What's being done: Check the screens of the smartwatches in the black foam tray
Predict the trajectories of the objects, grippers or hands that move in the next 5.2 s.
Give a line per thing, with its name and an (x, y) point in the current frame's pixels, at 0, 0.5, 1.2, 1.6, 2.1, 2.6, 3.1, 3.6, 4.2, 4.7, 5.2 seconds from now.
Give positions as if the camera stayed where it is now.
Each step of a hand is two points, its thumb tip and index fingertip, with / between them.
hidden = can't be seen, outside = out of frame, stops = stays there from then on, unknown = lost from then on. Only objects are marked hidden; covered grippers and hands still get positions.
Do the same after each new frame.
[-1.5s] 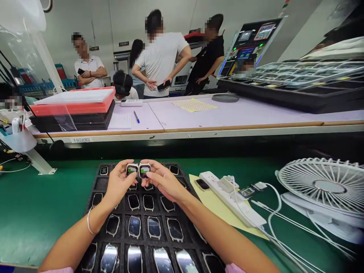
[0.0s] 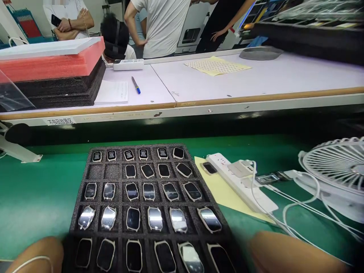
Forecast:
silver-framed smartwatch: (113, 167) (89, 173) (95, 172) stops
silver-framed smartwatch: (148, 166) (153, 171) (109, 170) (110, 173) hidden hidden hidden hidden hidden hidden hidden
silver-framed smartwatch: (131, 171) (131, 171) (131, 171) (131, 171) (131, 167) (124, 163) (126, 168) stops
silver-framed smartwatch: (147, 171) (147, 171) (147, 171) (146, 171) (145, 171) (140, 166) (140, 170) (141, 171) stops

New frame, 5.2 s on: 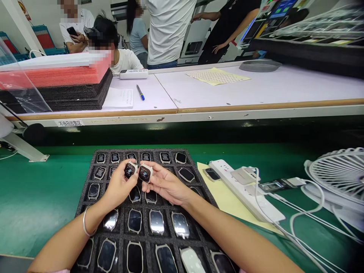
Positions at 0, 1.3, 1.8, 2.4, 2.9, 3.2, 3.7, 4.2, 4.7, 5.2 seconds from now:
silver-framed smartwatch: (145, 173) (150, 167) (150, 170) (145, 171) stops
left hand: (138, 173)/(135, 161) (133, 162)/(131, 154) (138, 170)/(135, 163) (136, 171)/(132, 159) (134, 172)/(133, 159) stops
right hand: (150, 178)/(141, 163) (153, 165)/(147, 158) (149, 172)/(145, 162) (149, 171)/(141, 160) (149, 173)/(140, 163) (149, 175)/(140, 163) (150, 176)/(141, 164) stops

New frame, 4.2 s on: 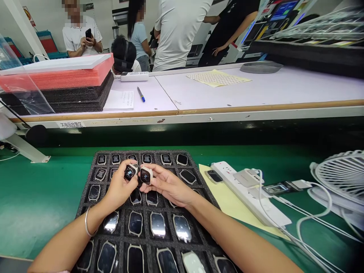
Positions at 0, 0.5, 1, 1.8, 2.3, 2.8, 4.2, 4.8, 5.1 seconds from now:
silver-framed smartwatch: (130, 173) (130, 173) (130, 172) (131, 173) (131, 172) (134, 169) (137, 173) (139, 176) (139, 176)
left hand: (136, 176)/(135, 163) (136, 176)/(135, 162) (136, 176)/(134, 162) (138, 176)/(135, 162) (138, 176)/(135, 162) (138, 169)/(134, 158) (140, 174)/(137, 166) stops
right hand: (151, 179)/(142, 167) (151, 179)/(142, 167) (151, 180)/(142, 166) (152, 180)/(142, 167) (152, 179)/(142, 167) (151, 169)/(144, 162) (148, 177)/(145, 167) (150, 171)/(146, 168) (150, 173)/(147, 168)

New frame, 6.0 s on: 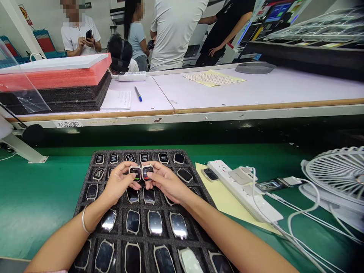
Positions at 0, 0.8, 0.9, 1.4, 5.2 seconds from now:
silver-framed smartwatch: (148, 173) (147, 172) (150, 181) (182, 243) (156, 165)
right hand: (146, 172)/(142, 166) (146, 182)/(142, 161) (152, 199)/(147, 171) (185, 248)/(164, 202) (167, 158)/(156, 153)

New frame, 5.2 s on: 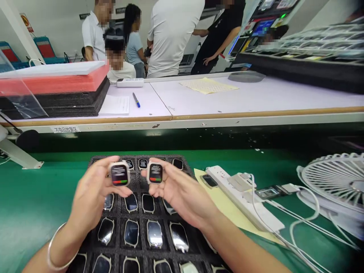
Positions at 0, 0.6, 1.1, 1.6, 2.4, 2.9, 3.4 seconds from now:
silver-framed smartwatch: hidden (130, 173) (130, 177) (128, 177) (141, 196) (150, 255) (147, 261)
silver-framed smartwatch: (155, 173) (148, 176) (147, 177) (146, 174) (145, 175) (145, 177) (145, 178)
right hand: (167, 166)/(155, 159) (149, 184)/(145, 166) (148, 185)/(143, 165) (146, 181)/(143, 166) (143, 181)/(141, 168) stops

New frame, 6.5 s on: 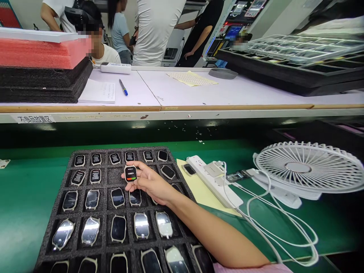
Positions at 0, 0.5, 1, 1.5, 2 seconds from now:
silver-framed smartwatch: hidden hidden (92, 171) (110, 166) (108, 165)

